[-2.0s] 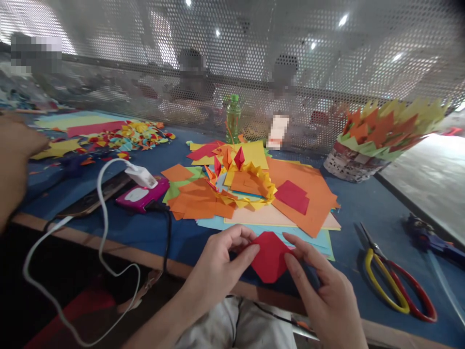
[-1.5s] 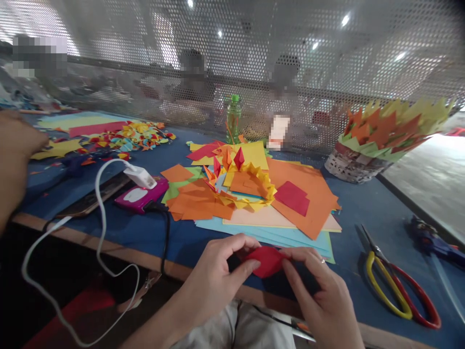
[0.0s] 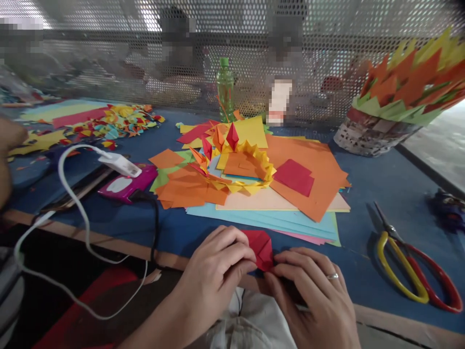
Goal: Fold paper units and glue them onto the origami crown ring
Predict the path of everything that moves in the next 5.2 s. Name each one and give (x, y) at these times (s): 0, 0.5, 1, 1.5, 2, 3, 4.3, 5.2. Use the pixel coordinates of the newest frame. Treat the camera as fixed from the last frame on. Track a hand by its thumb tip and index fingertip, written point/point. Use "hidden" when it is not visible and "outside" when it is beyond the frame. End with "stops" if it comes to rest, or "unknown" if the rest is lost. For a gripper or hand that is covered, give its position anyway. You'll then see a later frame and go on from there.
left hand: (250, 257)/(256, 265) (250, 259)/(255, 267) (252, 251)/(251, 262) (250, 251)/(250, 260) (249, 252)/(251, 262) (243, 246)/(251, 240) (252, 292)/(268, 273) (252, 286)/(260, 283)
right hand: (276, 275)/(276, 274) (277, 271)/(274, 271) (276, 268)/(278, 269) (274, 268)/(278, 268) (276, 262)/(283, 252) (272, 259)/(279, 248) (281, 254)/(281, 245) (273, 275)/(267, 255)

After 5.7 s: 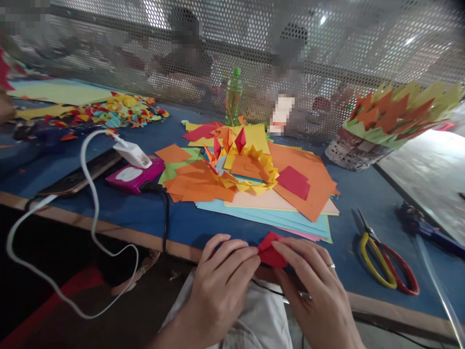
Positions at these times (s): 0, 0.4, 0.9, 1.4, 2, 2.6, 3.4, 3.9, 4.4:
red folded paper unit: (272, 250) (270, 247) (267, 245) (266, 243) (266, 244) (267, 245) (268, 247) (269, 247) (274, 244)
left hand: (244, 262)/(264, 262) (255, 275)/(262, 264) (254, 272)/(257, 255) (250, 278)/(256, 258) (252, 274)/(257, 258) (252, 271)/(257, 260) (246, 269)/(256, 259) (241, 267)/(250, 258) (267, 279)/(274, 257)
right hand: (286, 264)/(275, 249) (276, 265)/(268, 264) (271, 261)/(265, 258) (270, 255)/(267, 257) (269, 255)/(272, 259) (270, 252)/(276, 259) (281, 246)/(279, 247) (285, 244)/(277, 240) (286, 243)/(278, 242)

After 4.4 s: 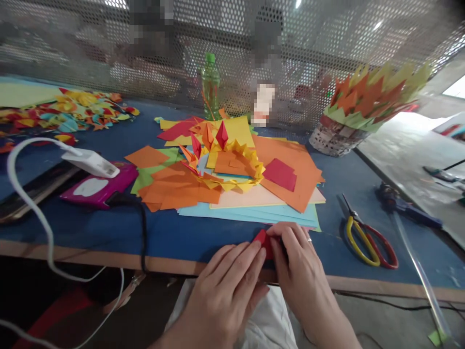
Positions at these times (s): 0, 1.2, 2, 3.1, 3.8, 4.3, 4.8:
red folded paper unit: (264, 243) (267, 254) (270, 257) (266, 253) stops
left hand: (260, 282)/(265, 257) (264, 281)/(268, 261) (266, 278)/(271, 264) (259, 258)/(263, 269) (256, 256)/(260, 259) (250, 255)/(255, 237) (249, 259)/(257, 236)
right hand: (277, 239)/(269, 240) (282, 279)/(271, 259) (287, 267)/(280, 256) (280, 256)/(281, 261) (278, 258)/(283, 261) (284, 255)/(286, 256) (295, 252)/(279, 243)

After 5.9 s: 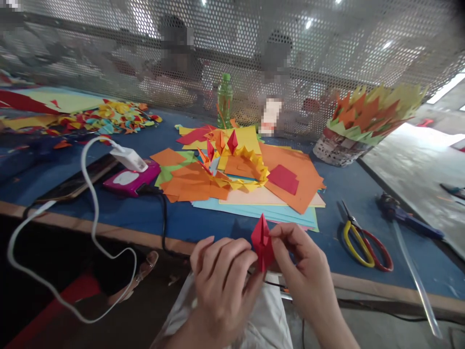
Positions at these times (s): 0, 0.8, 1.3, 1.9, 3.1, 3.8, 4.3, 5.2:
left hand: (259, 259)/(258, 262) (247, 252)/(262, 250) (243, 255)/(256, 248) (246, 256)/(253, 248) (247, 259)/(251, 249) (246, 257)/(252, 247) (246, 257)/(252, 248) (237, 258)/(247, 250)
right hand: (275, 238)/(272, 240) (276, 254)/(265, 248) (269, 253)/(265, 255) (268, 253)/(262, 249) (267, 250)/(268, 252) (268, 248)/(269, 252) (267, 246)/(268, 251) (266, 245)/(272, 245)

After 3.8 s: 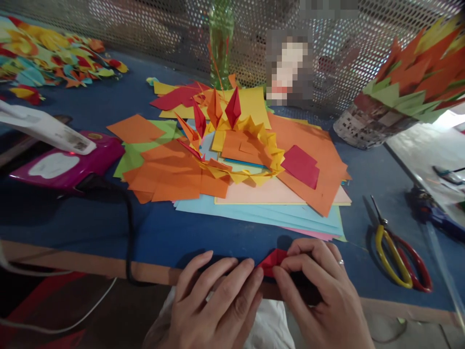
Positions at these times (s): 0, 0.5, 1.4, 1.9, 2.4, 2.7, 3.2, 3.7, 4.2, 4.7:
left hand: (254, 287)/(262, 272) (254, 287)/(263, 272) (240, 285)/(255, 276) (269, 313)/(273, 280) (267, 301)/(269, 274) (274, 304)/(269, 273) (273, 306)/(269, 274) unknown
right hand: (283, 268)/(285, 276) (281, 266)/(283, 274) (280, 264)/(289, 267) (279, 263)/(286, 263) (281, 265)/(283, 255) (292, 264)/(286, 258) (281, 265)/(282, 245) (281, 263)/(282, 243) (286, 272)/(278, 252) (273, 281)/(272, 251)

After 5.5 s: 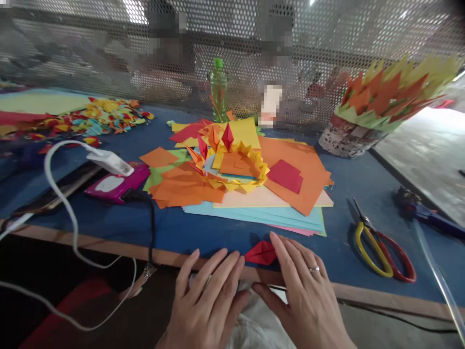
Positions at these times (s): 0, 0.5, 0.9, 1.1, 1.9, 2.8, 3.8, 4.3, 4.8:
red folded paper unit: (262, 253) (267, 277) (266, 292) (264, 277) (305, 258) (275, 195) (256, 190) stops
blue hot glue gun: (419, 209) (419, 209) (419, 209) (419, 209) (419, 209) (446, 201) (307, 220) stops
left hand: (244, 287)/(246, 264) (259, 284)/(265, 265) (266, 296)/(272, 306) (277, 287)/(272, 297) (331, 262)/(302, 260) (285, 187)/(272, 199) (260, 180)/(258, 183) (262, 181)/(258, 190) (260, 182)/(256, 195)
right hand: (258, 279)/(271, 238) (285, 286)/(272, 267) (304, 309)/(298, 297) (293, 316)/(281, 309) (354, 265)/(338, 265) (439, 202)/(433, 212) (294, 236)/(289, 225) (292, 237)/(287, 229) (292, 236)/(288, 233)

